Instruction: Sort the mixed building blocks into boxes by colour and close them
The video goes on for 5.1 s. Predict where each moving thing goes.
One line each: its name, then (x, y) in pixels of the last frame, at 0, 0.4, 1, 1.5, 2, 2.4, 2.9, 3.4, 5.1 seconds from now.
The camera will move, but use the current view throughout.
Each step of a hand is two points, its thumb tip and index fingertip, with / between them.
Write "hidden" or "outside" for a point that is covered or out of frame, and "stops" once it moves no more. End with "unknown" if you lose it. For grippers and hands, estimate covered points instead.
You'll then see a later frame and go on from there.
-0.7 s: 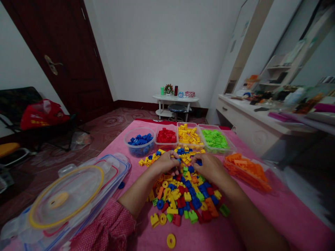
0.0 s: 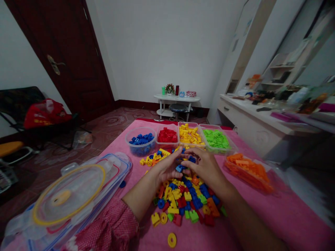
handful of blue blocks: (180, 168) (172, 151) hidden hidden hidden hidden hidden hidden hidden
handful of red blocks: hidden hidden hidden hidden hidden hidden hidden (193, 162) (201, 171)
left hand: (183, 146)/(191, 158) (177, 140)/(179, 144) (166, 146)/(168, 141) (157, 162)/(162, 156) (157, 163)/(161, 158) (170, 171)/(173, 169) (173, 164)/(175, 160) (178, 163)/(182, 164) (195, 192)/(199, 192)
right hand: (184, 161)/(183, 155) (191, 151)/(190, 147) (198, 156)/(195, 154) (200, 170)/(193, 162) (178, 185)/(172, 184) (187, 179)/(182, 175) (188, 171)/(183, 166) (187, 165)/(187, 162) (204, 177)/(195, 167)

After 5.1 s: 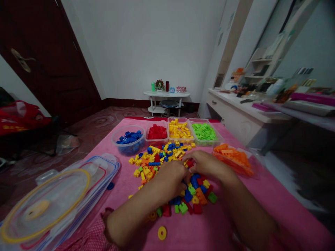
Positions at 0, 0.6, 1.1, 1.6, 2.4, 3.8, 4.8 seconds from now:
handful of red blocks: (189, 164) (201, 172) (199, 162) (198, 166) (192, 154) (158, 124) hidden
left hand: (183, 185)/(187, 184) (173, 182)/(179, 182) (176, 168)/(181, 169) (178, 188)/(177, 182) (178, 175)/(182, 169) (166, 126)/(165, 125) (161, 160)/(162, 157)
right hand: (193, 169)/(184, 161) (206, 187)/(198, 174) (199, 168)/(196, 167) (199, 174)/(194, 167) (191, 158)/(186, 156) (190, 144)/(187, 140) (171, 247)/(154, 213)

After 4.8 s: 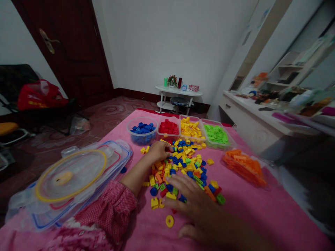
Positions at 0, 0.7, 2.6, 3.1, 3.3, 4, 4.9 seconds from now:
handful of red blocks: hidden hidden (177, 142) (173, 127) hidden hidden hidden
left hand: (171, 155)/(172, 152) (173, 152)/(173, 150) (184, 136)/(187, 139) (180, 121)/(175, 126) (181, 129)/(173, 134) (166, 132)/(166, 132) unknown
right hand: (180, 235)/(165, 201) (162, 198)/(162, 194) (205, 146)/(201, 143) (208, 145)/(203, 144) (208, 145)/(203, 145) (202, 149)/(197, 150) (204, 148)/(199, 148)

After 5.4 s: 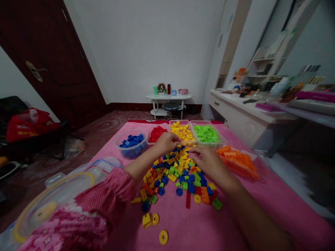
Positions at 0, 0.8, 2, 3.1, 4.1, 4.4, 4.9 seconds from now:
left hand: (176, 143)/(179, 141) (163, 163)/(166, 163) (170, 157)/(172, 154) (164, 158)/(169, 156) (163, 156)/(169, 153) (161, 154)/(165, 151) (160, 158)/(163, 158)
right hand: (192, 156)/(188, 152) (184, 171)/(175, 164) (177, 160)/(180, 156) (182, 127)/(182, 124) (172, 149)/(168, 147) (168, 166)/(167, 160) (184, 163)/(184, 163)

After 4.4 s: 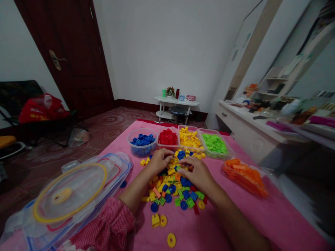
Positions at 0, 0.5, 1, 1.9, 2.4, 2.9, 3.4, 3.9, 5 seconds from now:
handful of orange blocks: hidden (198, 167) (189, 176) hidden hidden hidden hidden hidden hidden
handful of orange blocks: hidden hidden hidden hidden hidden (188, 174) (183, 181) (181, 182) hidden
left hand: (172, 157)/(175, 155) (171, 161)/(173, 161) (174, 170)/(177, 168) (175, 167)/(176, 167) (173, 162)/(175, 162) (160, 182)/(164, 178) (166, 179)/(167, 177) (171, 160)/(173, 160) (190, 163)/(189, 162)
right hand: (179, 170)/(178, 164) (195, 170)/(194, 170) (190, 178)/(186, 178) (246, 160)/(249, 164) (154, 200)/(148, 199) (192, 178)/(185, 174) (183, 182)/(179, 185) (178, 181)/(176, 183) (258, 165)/(259, 167)

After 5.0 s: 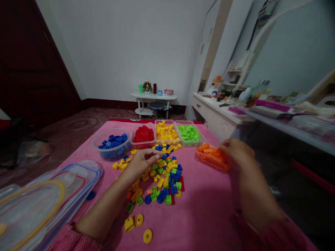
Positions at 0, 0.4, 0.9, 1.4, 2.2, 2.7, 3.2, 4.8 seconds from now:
blue rectangular block: hidden hidden (188, 166) (195, 180) stops
long flat red block: (173, 199) (173, 199) (173, 199) (171, 199) (156, 162) (157, 162) hidden hidden
long flat red block: (182, 183) (182, 183) (182, 183) (184, 186) (175, 179) (162, 168) hidden hidden
left hand: (162, 156)/(162, 155) (167, 204)/(175, 186) (152, 171)/(158, 172) (173, 199)/(177, 199) (160, 156)/(160, 154) (158, 151)/(168, 158) (152, 122)/(151, 121) (136, 143)/(139, 146)
right hand: (221, 146)/(222, 147) (183, 172)/(180, 168) (191, 166)/(188, 167) (187, 182)/(187, 179) (179, 178)/(177, 176) (161, 160)/(159, 152) (169, 150)/(167, 146) (147, 173)/(146, 170)

